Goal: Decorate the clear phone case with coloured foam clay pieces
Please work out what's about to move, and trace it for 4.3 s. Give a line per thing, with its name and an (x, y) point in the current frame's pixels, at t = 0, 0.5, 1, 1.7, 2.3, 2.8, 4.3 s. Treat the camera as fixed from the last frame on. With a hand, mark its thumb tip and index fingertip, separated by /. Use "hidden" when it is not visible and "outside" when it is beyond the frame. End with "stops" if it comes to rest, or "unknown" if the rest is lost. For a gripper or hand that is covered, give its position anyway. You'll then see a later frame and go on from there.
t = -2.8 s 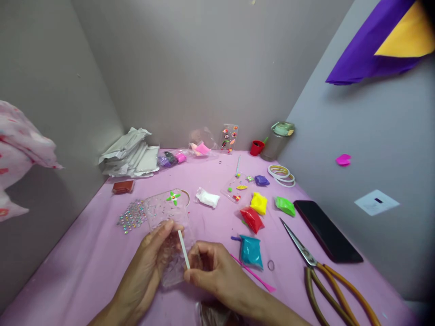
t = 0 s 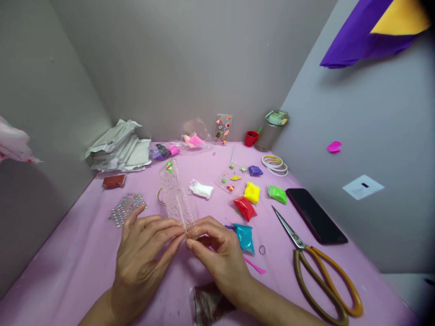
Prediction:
clear phone case with green flower: (176, 197) (176, 198) (177, 199) (170, 207) (171, 212) (175, 208) (184, 220)
white tape strip: (181, 214) (182, 214) (182, 215) (177, 216) (162, 210) hidden hidden
brown clay stick: (206, 260) (206, 260) (206, 260) (206, 260) (206, 260) (206, 260) (201, 236)
left hand: (177, 234)/(185, 232) (176, 234)/(184, 232) (177, 235)/(184, 232) (169, 227)/(174, 230) (140, 221)/(143, 224) unknown
right hand: (188, 243)/(186, 243) (187, 242)/(187, 243) (187, 243)/(187, 244) (184, 244)/(189, 244) (192, 234)/(197, 235) (196, 233)/(199, 233) (200, 230)/(203, 232)

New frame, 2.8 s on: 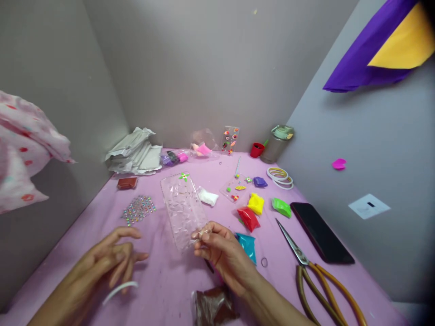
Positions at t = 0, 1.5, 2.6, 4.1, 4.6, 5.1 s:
clear phone case with green flower: (184, 212) (190, 224) (193, 228) (193, 227) (194, 229) (197, 231)
brown clay stick: (209, 266) (207, 239) (206, 242) (205, 242) (206, 244) (207, 248)
right hand: (202, 237)/(205, 237) (206, 234)/(208, 237) (204, 239)/(206, 242) (202, 238)/(206, 239) (202, 236)/(210, 240) (204, 235)/(216, 240)

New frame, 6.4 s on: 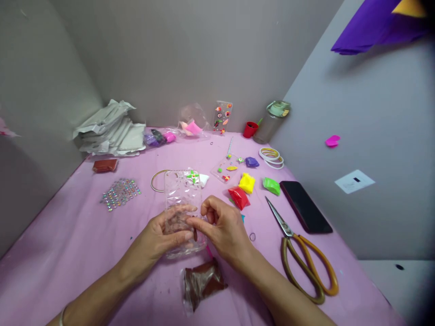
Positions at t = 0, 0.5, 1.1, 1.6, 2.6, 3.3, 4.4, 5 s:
clear phone case with green flower: (185, 212) (182, 211) (185, 211) (180, 209) (167, 206) (165, 205) (164, 207) (161, 205)
brown clay stick: (195, 230) (193, 228) (195, 230) (191, 226) (182, 217) (180, 217) (180, 219) (180, 212)
left hand: (194, 231)/(193, 209) (193, 230)/(194, 209) (195, 230)/(195, 209) (190, 225)/(189, 204) (180, 210)/(177, 198) (179, 210)/(175, 197) (179, 208)/(175, 202) (169, 202)/(170, 197)
right hand: (189, 219)/(204, 220) (194, 210)/(200, 210) (186, 219)/(198, 217) (190, 221)/(194, 215) (206, 216)/(201, 202) (192, 226)/(185, 208) (182, 232)/(185, 196) (183, 225)/(187, 213)

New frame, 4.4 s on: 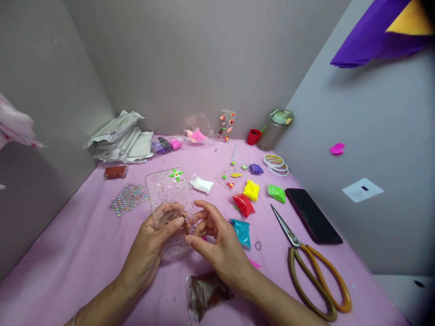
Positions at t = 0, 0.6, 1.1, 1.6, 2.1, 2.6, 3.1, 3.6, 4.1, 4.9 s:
clear phone case with green flower: (171, 213) (169, 212) (170, 214) (173, 216) (176, 218) (182, 220) (180, 217) (180, 217) (184, 213) (179, 227)
brown clay stick: (186, 225) (187, 219) (195, 223) (199, 226) (200, 229) (200, 234) (194, 235) (192, 235) (193, 231) (187, 240)
left hand: (185, 215)/(181, 209) (176, 209)/(177, 204) (182, 219)/(182, 209) (186, 222)/(186, 212) (189, 224)/(190, 215) (190, 222)/(191, 215) (192, 223)/(185, 209) (194, 222)/(184, 206) (196, 225)/(183, 202) (116, 225)/(115, 222)
right hand: (188, 239)/(191, 203) (190, 231)/(194, 219) (198, 224)/(196, 222) (199, 223)/(196, 222) (200, 223)/(197, 223) (208, 211)/(206, 207) (196, 219)/(193, 217) (196, 220)/(194, 218) (200, 216)/(197, 213) (193, 223)/(195, 218)

